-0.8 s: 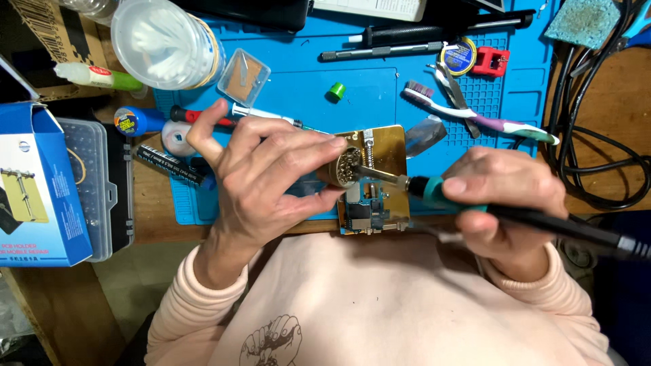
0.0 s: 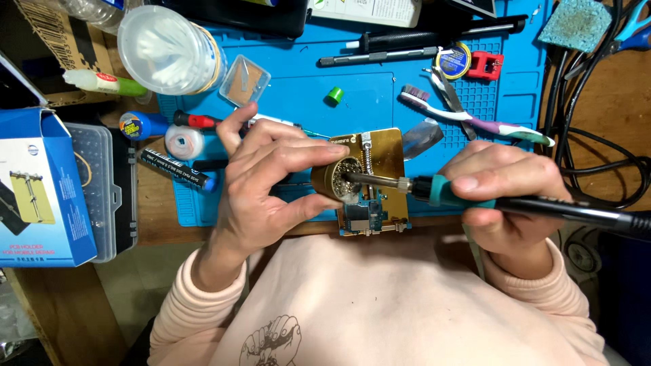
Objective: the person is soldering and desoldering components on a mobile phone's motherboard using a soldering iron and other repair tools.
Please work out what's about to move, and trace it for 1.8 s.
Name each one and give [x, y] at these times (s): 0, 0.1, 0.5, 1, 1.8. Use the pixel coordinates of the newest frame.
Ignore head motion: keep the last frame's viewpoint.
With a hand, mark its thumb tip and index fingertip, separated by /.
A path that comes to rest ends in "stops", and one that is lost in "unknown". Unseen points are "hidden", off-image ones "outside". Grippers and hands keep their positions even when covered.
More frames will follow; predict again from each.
black soldering iron with teal grip: [488, 200] [480, 215] [469, 207] [466, 195] [473, 210]
round tin of brass wool tip cleaner: [339, 179] [335, 174] [328, 172] [326, 173] [320, 169]
left hand: [333, 203]/[337, 154] [335, 201]/[333, 152] [329, 200]/[327, 148] [338, 201]/[329, 155] [323, 194]/[322, 143]
right hand: [483, 204]/[470, 176] [459, 231]/[446, 199] [414, 212]/[417, 189] [415, 202]/[438, 174] [419, 212]/[442, 201]

